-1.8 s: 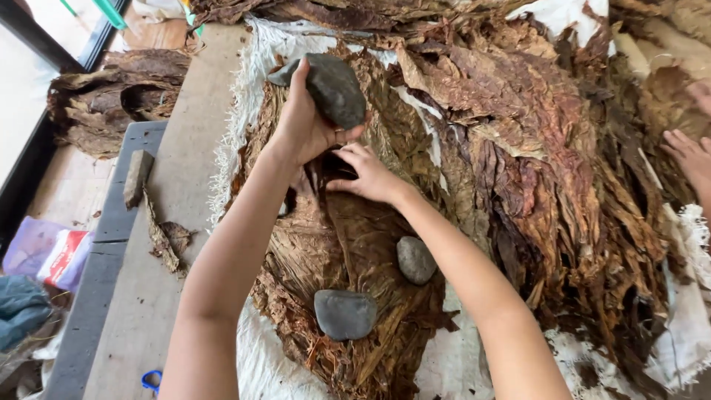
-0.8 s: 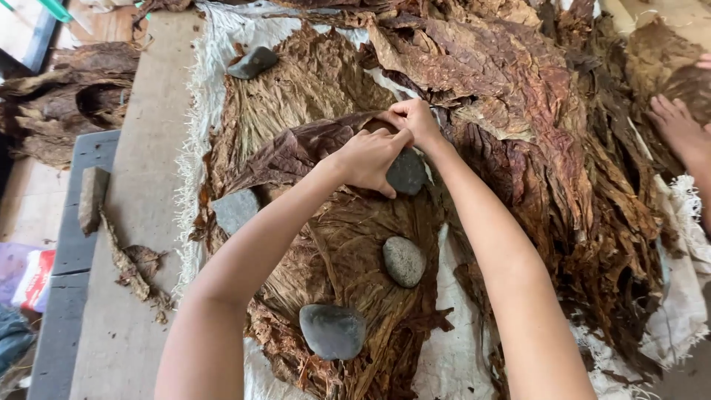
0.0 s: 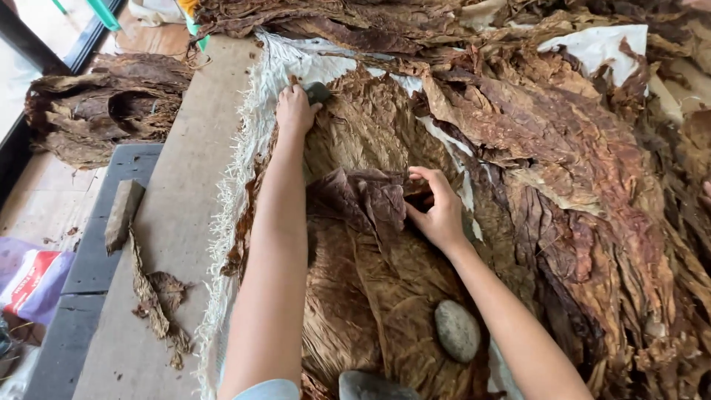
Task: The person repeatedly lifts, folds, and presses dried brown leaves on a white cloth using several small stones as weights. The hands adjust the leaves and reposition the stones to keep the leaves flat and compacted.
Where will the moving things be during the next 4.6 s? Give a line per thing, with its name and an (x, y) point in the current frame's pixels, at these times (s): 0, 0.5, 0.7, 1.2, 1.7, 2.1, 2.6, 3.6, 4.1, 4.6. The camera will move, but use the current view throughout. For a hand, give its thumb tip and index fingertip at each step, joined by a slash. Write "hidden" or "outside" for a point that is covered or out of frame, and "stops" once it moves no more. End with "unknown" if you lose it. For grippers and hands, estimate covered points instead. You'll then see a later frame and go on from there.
wedge-shaped gray stone: (314, 93) (236, 47) (193, 77) (271, 251) (306, 129) (331, 83) (307, 118) stops
reddish-brown dried leaf: (361, 239) (337, 249) (321, 264) (284, 323) (224, 324) (306, 243) (328, 266) stops
left hand: (323, 106)/(298, 94) (249, 43)/(252, 58) (222, 78)/(226, 80) (286, 274)/(300, 210) (331, 159)/(308, 91) (336, 101)/(316, 68) (351, 123)/(313, 94) (377, 199)/(348, 170) (374, 272)/(354, 229) (358, 302)/(349, 255)
right hand: (399, 198)/(410, 167) (388, 202)/(398, 176) (375, 197)/(375, 172) (342, 142)/(332, 130) (337, 63)/(339, 66) (337, 107)/(337, 92) (313, 171)/(342, 145) (317, 167)/(340, 135) (362, 234)/(361, 201) (360, 259)/(361, 219)

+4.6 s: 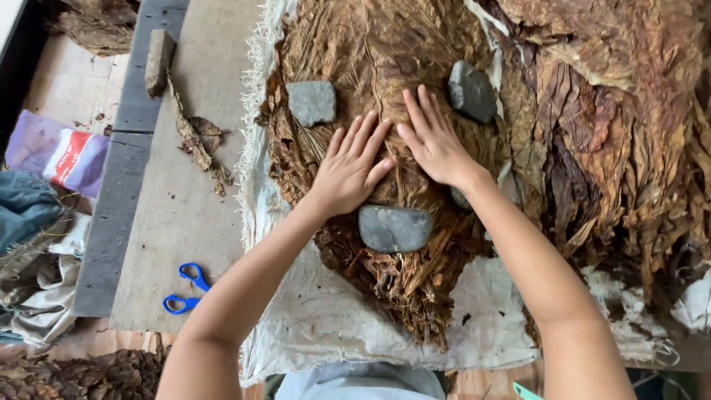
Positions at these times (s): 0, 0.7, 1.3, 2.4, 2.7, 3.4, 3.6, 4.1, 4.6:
broad tan dried leaf: hidden hidden (577, 62) outside (536, 45) (370, 92) (381, 108) (362, 118) (350, 109)
narrow dark brown dried leaf: hidden hidden hidden outside (544, 50) (384, 89) (400, 99) (415, 101) outside
left hand: (395, 163)/(389, 121) (414, 250)/(410, 213) (394, 136)/(385, 105) (386, 132)/(378, 100) (384, 135)/(377, 103) (393, 99)/(360, 87) (372, 94)/(366, 90) (368, 87)/(363, 100) (351, 102)/(354, 102)
right hand: (399, 128)/(402, 90) (419, 179)/(423, 139) (382, 113)/(397, 86) outside (532, 40)/(512, 36) (392, 130)/(398, 124) (427, 111)/(424, 115) (472, 100)/(465, 102) outside

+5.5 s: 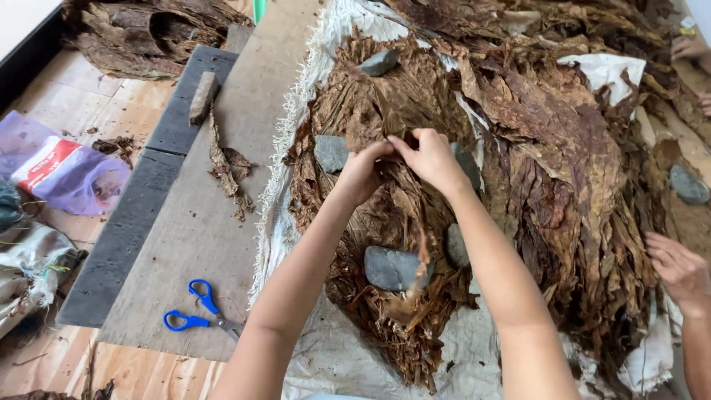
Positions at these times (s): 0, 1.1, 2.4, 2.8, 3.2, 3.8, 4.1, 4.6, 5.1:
broad tan dried leaf: (383, 144) (443, 159) (422, 139) (400, 153) (421, 98) (430, 99) (427, 100) (441, 127) (472, 82)
left hand: (395, 146)/(389, 147) (375, 116)/(390, 134) (381, 107)/(360, 78) (377, 107)/(386, 117) (341, 89)/(349, 108) (352, 100)/(353, 84) (428, 149)/(431, 151) (389, 157)/(371, 143) (438, 167)/(438, 153)
right hand: (384, 143)/(404, 144) (525, 120)/(492, 125) (472, 84)/(469, 79) (391, 106)/(388, 88) (487, 35)/(496, 35) (512, 6)/(511, 21) (487, 48)/outside (509, 139)/(507, 141) (544, 58)/(503, 35)

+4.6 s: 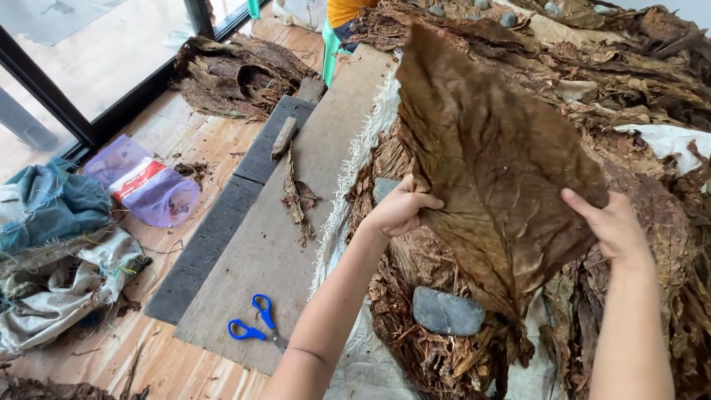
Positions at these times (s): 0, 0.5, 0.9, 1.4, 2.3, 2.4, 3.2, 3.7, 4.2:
large smooth blue-gray stone: (448, 311) (448, 311) (448, 311) (448, 311) (448, 311) (446, 299) (471, 311) (443, 309) (435, 307)
broad tan dried leaf: (494, 178) (529, 141) (474, 175) (486, 197) (475, 208) (480, 212) (472, 220) (463, 212) (459, 202)
left hand: (442, 201)/(427, 186) (491, 214)/(489, 201) (443, 201)/(435, 202) (461, 214)/(452, 194) (461, 241)/(452, 206) (474, 242)/(460, 205) (461, 282)/(460, 227) (439, 220)/(425, 182) (420, 231)/(424, 189)
right hand: (563, 195)/(561, 197) (602, 125)/(560, 103) (498, 208)/(502, 203) (517, 208)/(527, 223) (464, 331)/(452, 294) (428, 331)/(439, 284) (470, 338)/(467, 292) (432, 335)/(435, 291) (423, 210)/(427, 181)

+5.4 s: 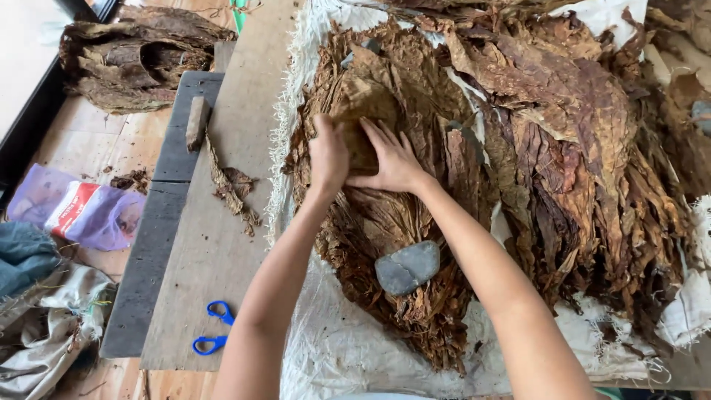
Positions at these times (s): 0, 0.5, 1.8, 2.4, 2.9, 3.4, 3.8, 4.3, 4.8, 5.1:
dark angular stone: (467, 138) (467, 138) (467, 138) (467, 138) (467, 138) (467, 138) (460, 157) (460, 75) (412, 145) (408, 147)
flat pale gray stone: (333, 149) (333, 149) (321, 74) (328, 167) (342, 173) stops
broad tan dried leaf: (389, 133) (384, 140) (392, 147) (394, 131) (402, 143) (393, 154) (389, 150) (377, 168) (403, 160) (401, 157)
left hand: (338, 125)/(338, 126) (344, 168)/(349, 139) (357, 187)/(363, 128) (330, 191)/(316, 146) (419, 150)/(408, 124) (505, 133)/(509, 122) (448, 159)/(457, 149) (466, 57)/(460, 58) (424, 162)/(411, 126) (419, 168)/(407, 127)
right hand: (344, 185)/(359, 121) (349, 168)/(362, 132) (308, 105)/(317, 68) (327, 200)/(326, 151) (474, 132)/(488, 142) (463, 182)/(468, 183) (461, 180)/(469, 195) (465, 177)/(469, 188) (468, 120)/(472, 110) (478, 123)/(477, 122)

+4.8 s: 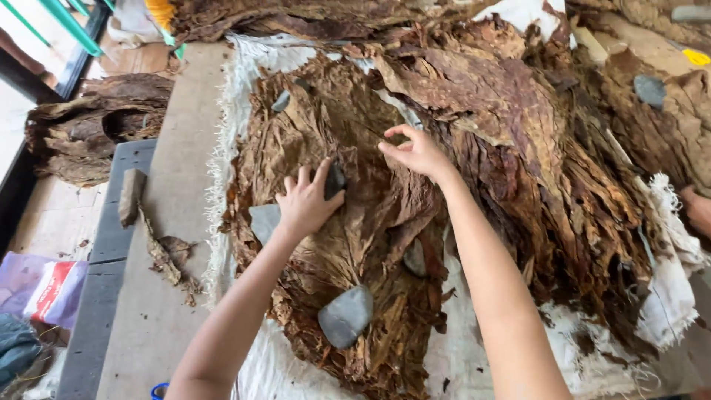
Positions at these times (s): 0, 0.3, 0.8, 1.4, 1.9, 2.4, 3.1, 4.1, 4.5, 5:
oval speckled stone: (416, 258) (416, 258) (416, 258) hidden hidden (496, 332) (427, 267) (398, 260) (398, 260) hidden
dark angular stone: (331, 180) (327, 182) (379, 175) (390, 168) (390, 168) (390, 168) (390, 168) (390, 168) (390, 168) hidden
wedge-shaped gray stone: (283, 99) (283, 99) (283, 99) (283, 99) (283, 99) (283, 99) hidden (284, 94) (265, 82) (340, 172)
broad tan dried leaf: (344, 189) (346, 184) (343, 198) (333, 196) (334, 185) (344, 185) (336, 201) stops
left hand: (345, 195)/(328, 161) (341, 201)/(325, 163) (387, 198)/(378, 158) (426, 291)/(445, 285) (429, 268)/(436, 272) (471, 371)/(503, 346) (414, 284)/(443, 258) (280, 98)/(279, 96) (268, 71)/(258, 86) (340, 187)/(353, 159)
right hand: (379, 146)/(386, 134) (400, 143)/(402, 142) (417, 169)/(418, 167) (422, 207)/(424, 187) (380, 211)/(367, 197) (458, 288)/(446, 277) (464, 375)/(449, 374) (291, 147)/(304, 120) (321, 99)/(338, 80) (311, 101)/(321, 85)

